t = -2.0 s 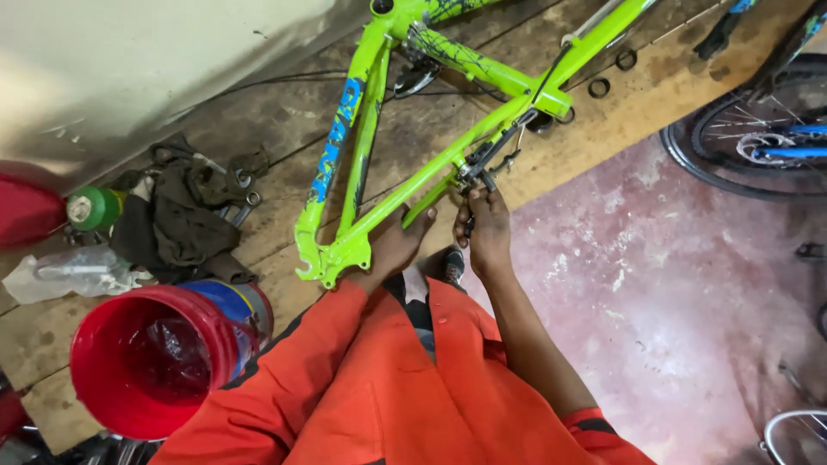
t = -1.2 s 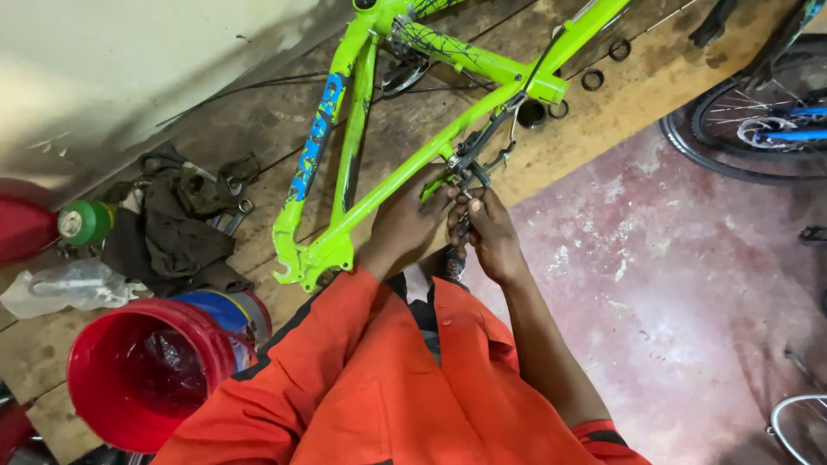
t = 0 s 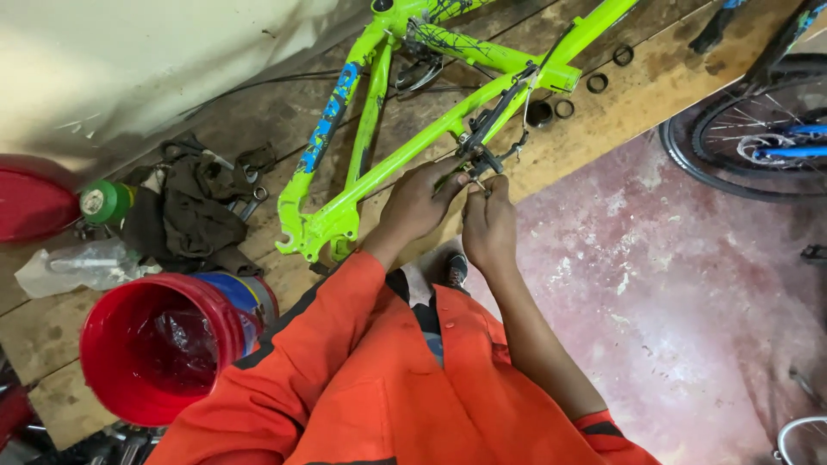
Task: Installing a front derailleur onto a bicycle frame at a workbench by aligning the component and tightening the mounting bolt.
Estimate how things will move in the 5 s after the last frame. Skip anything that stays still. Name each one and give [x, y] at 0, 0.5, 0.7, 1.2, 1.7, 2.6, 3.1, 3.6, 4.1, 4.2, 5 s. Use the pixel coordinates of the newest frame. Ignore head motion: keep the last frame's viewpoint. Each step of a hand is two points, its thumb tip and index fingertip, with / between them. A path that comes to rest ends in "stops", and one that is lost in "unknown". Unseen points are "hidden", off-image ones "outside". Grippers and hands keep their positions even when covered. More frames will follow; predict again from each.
lime green bicycle frame: [481, 97] [481, 98] [481, 97] [478, 97] [481, 97] [479, 98] [476, 92] [476, 87] [474, 77] stops
left hand: [467, 175]/[474, 164] [466, 176]/[472, 162] [466, 174]/[472, 161] [465, 176]/[469, 164] [466, 175]/[468, 165] [467, 173]/[469, 163] [466, 170]/[464, 160] [464, 169]/[468, 157] [466, 160]/[468, 148] [465, 159]/[470, 144] [468, 158]/[472, 142]
right hand: [479, 189]/[478, 197] [473, 192]/[470, 195] [478, 191]/[481, 194] [477, 189]/[479, 194] [467, 191]/[471, 190] [478, 177]/[471, 190] [473, 182]/[476, 189] [475, 176]/[477, 189] [483, 168]/[473, 184] [498, 170]/[473, 183] [488, 167]/[474, 190]

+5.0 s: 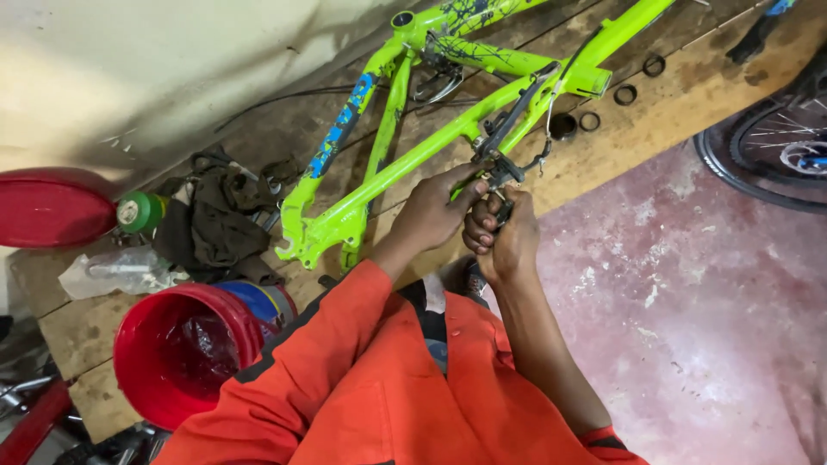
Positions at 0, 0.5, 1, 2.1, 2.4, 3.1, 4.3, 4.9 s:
black folding hex key tool: [504, 211] [504, 207] [501, 206] [502, 210] [507, 213] [502, 206] [515, 235] [506, 216]
left hand: [488, 179]/[492, 162] [484, 187]/[491, 173] [488, 183]/[495, 170] [487, 185]/[493, 174] [490, 183]/[493, 173] [491, 187]/[490, 178] [494, 184]/[483, 157] [510, 179]/[502, 150]
right hand: [509, 187]/[494, 210] [508, 186]/[497, 207] [509, 185]/[494, 209] [515, 186]/[494, 211] [522, 201]/[494, 211] [486, 196]/[489, 212] [518, 206]/[508, 206] [508, 184]/[507, 192]

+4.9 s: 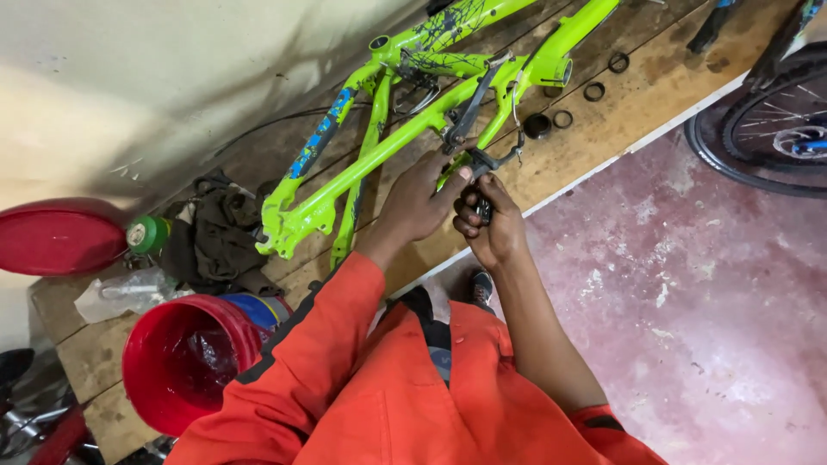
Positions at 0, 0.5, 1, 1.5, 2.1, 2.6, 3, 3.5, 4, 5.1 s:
black folding hex key tool: [483, 208] [481, 200] [479, 205] [479, 207] [482, 209] [476, 209] [464, 213] [459, 215] [469, 212] [467, 202]
black brake arm assembly: [465, 147] [465, 146] [460, 141] [459, 138] [459, 141] [461, 134] [454, 142] [451, 142] [457, 141] [453, 130]
left hand: [475, 166]/[469, 142] [473, 165]/[467, 136] [484, 164]/[461, 151] [485, 160]/[458, 158] [488, 164]/[459, 166] [488, 164]/[469, 139] [477, 173]/[465, 148] [479, 170]/[467, 144] [484, 169]/[467, 145] [484, 158]/[468, 133]
right hand: [482, 177]/[483, 185] [482, 174]/[479, 184] [480, 178]/[481, 200] [479, 177]/[477, 199] [482, 178]/[480, 201] [486, 173]/[479, 197] [476, 184]/[465, 201] [478, 179]/[458, 197] [495, 176]/[463, 192] [487, 183]/[471, 189]

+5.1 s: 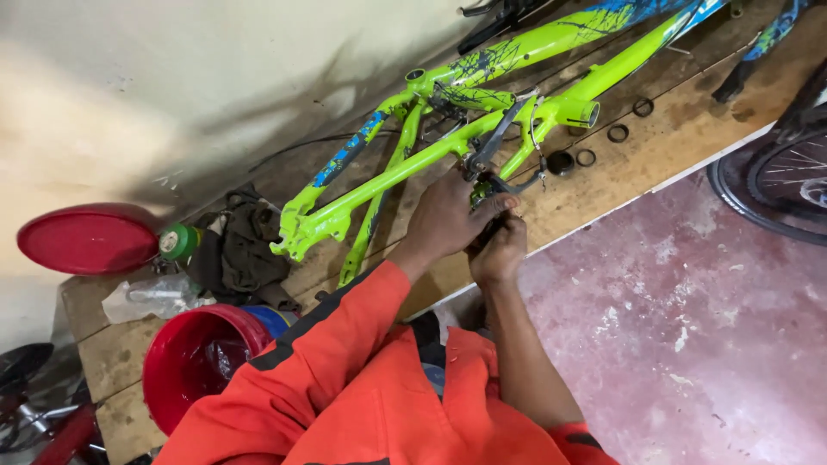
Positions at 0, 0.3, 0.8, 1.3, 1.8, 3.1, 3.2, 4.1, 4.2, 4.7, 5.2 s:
lime green bicycle frame: [485, 124] [485, 121] [484, 113] [485, 116] [493, 105] [491, 136] [491, 140] [523, 182] [522, 189] [525, 198] [528, 205]
black folding hex key tool: [488, 232] [488, 233] [483, 226] [499, 216] [508, 207] [507, 237] [506, 239] [519, 269] stops
black brake arm assembly: [482, 165] [483, 163] [481, 156] [483, 156] [492, 142] [503, 193] [504, 196] [520, 218] [519, 225] [523, 228] [526, 235]
left hand: [511, 195]/[496, 169] [515, 193]/[498, 165] [515, 189]/[497, 162] [513, 187]/[498, 163] [536, 170]/[506, 164] [509, 226]/[487, 203] [509, 231]/[486, 205] [506, 261]/[497, 231] [504, 258]/[497, 236] [500, 262]/[502, 246] [503, 263]/[500, 246]
right hand: [509, 215]/[493, 220] [502, 228]/[491, 219] [491, 227]/[476, 219] [534, 184]/[493, 208] [516, 187]/[515, 188] [512, 224]/[508, 219] [514, 224]/[511, 220] [524, 266]/[517, 270] stops

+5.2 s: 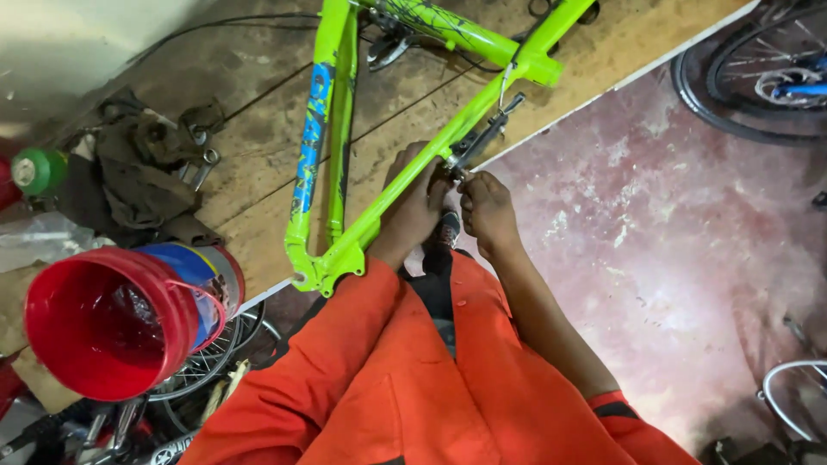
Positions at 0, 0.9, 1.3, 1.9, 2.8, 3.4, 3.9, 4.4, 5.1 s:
black folding hex key tool: [464, 189] [461, 181] [450, 182] [456, 186] [462, 204] [467, 205] [469, 191] [479, 207] [470, 189]
left hand: [446, 183]/[442, 163] [447, 162]/[436, 167] [444, 164]/[430, 169] [442, 164]/[429, 171] [439, 163]/[428, 171] [441, 161]/[427, 166] [454, 180]/[442, 176] stops

